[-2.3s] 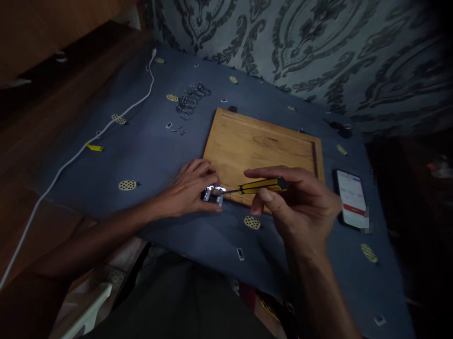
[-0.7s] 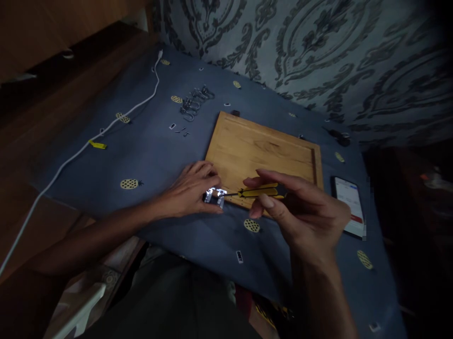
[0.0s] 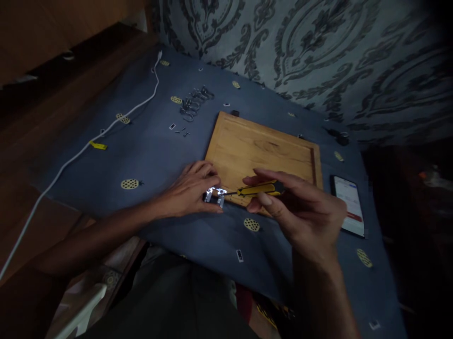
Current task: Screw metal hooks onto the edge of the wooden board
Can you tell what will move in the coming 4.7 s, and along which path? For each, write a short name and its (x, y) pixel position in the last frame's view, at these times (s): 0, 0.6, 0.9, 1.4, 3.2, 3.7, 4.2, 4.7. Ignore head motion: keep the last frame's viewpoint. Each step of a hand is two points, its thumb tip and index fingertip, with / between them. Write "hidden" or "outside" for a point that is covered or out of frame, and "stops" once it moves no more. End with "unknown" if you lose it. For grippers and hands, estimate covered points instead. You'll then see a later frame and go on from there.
yellow and black screwdriver: (255, 189) (261, 190) (267, 188) (267, 189) (244, 189) (269, 179) (269, 182) (265, 180)
left hand: (222, 213)/(217, 191) (222, 210)/(218, 188) (221, 207)/(218, 187) (217, 203)/(218, 183) (212, 200)/(205, 187) (217, 206)/(216, 187) stops
right hand: (250, 194)/(253, 174) (247, 200)/(250, 184) (263, 202)/(249, 182) (260, 200)/(256, 187) (247, 202)/(228, 188) (266, 183)/(250, 183) (267, 186)/(248, 180) (264, 185)/(245, 182)

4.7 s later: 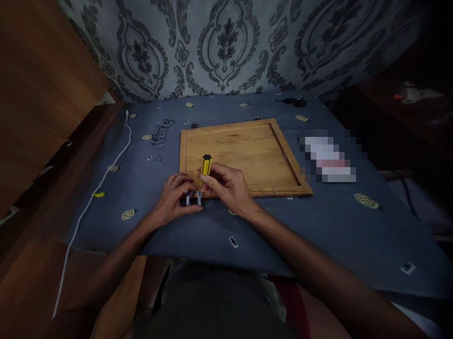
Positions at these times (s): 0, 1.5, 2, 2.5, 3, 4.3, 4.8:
yellow and black screwdriver: (205, 171) (201, 177) (205, 178) (202, 177) (171, 156) (183, 167) (181, 168)
left hand: (202, 207)/(196, 192) (205, 166)/(207, 163) (205, 166)/(207, 165) (207, 169)/(197, 155) (169, 142)/(160, 133) (178, 156)/(174, 147) (173, 155)/(169, 147)
right hand: (197, 175)/(198, 178) (212, 198)/(208, 193) (210, 202)/(200, 196) (209, 202)/(201, 196) (213, 200)/(200, 196) stops

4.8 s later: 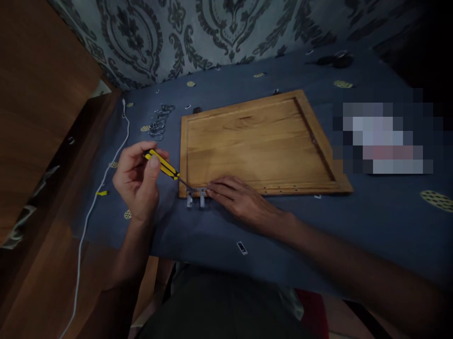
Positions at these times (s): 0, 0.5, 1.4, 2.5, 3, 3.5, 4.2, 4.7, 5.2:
yellow and black screwdriver: (170, 170) (182, 176) (188, 177) (192, 183) stops
left hand: (158, 157)/(154, 146) (176, 169)/(173, 154) (188, 172)/(179, 159) (186, 175)/(176, 161) (185, 175)/(176, 162) (186, 176)/(179, 166) (182, 175)/(175, 163) (182, 177)/(176, 165) (185, 178)/(177, 165)

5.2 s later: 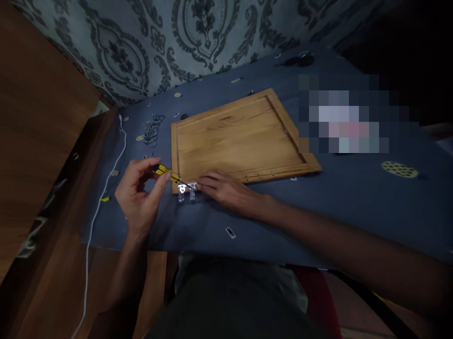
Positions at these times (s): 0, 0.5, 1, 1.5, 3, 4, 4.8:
left hand: (170, 171)/(161, 161) (167, 170)/(159, 158) (165, 170)/(160, 157) (161, 171)/(155, 157) (166, 170)/(161, 158) (165, 170)/(163, 158) (159, 172)/(155, 161)

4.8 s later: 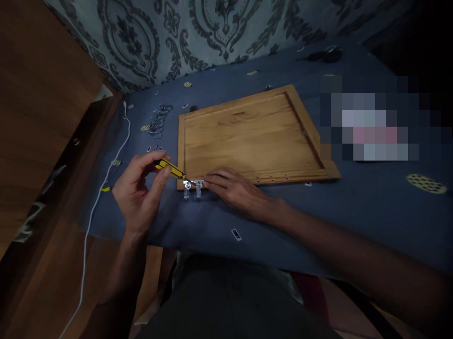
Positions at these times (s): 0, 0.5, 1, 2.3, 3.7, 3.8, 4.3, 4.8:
left hand: (169, 167)/(165, 154) (172, 167)/(169, 155) (179, 168)/(171, 157) (177, 167)/(176, 152) (173, 167)/(170, 153) (176, 168)/(173, 154) (178, 168)/(180, 156) (181, 168)/(184, 155)

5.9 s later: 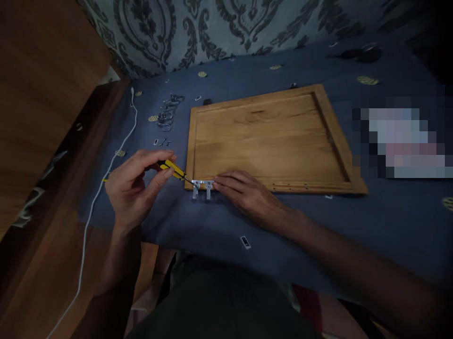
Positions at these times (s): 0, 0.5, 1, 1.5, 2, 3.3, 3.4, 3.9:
left hand: (171, 167)/(175, 152) (174, 170)/(176, 152) (175, 171)/(178, 153) (176, 168)/(181, 153) (176, 169)/(181, 154) (181, 163)/(179, 154) stops

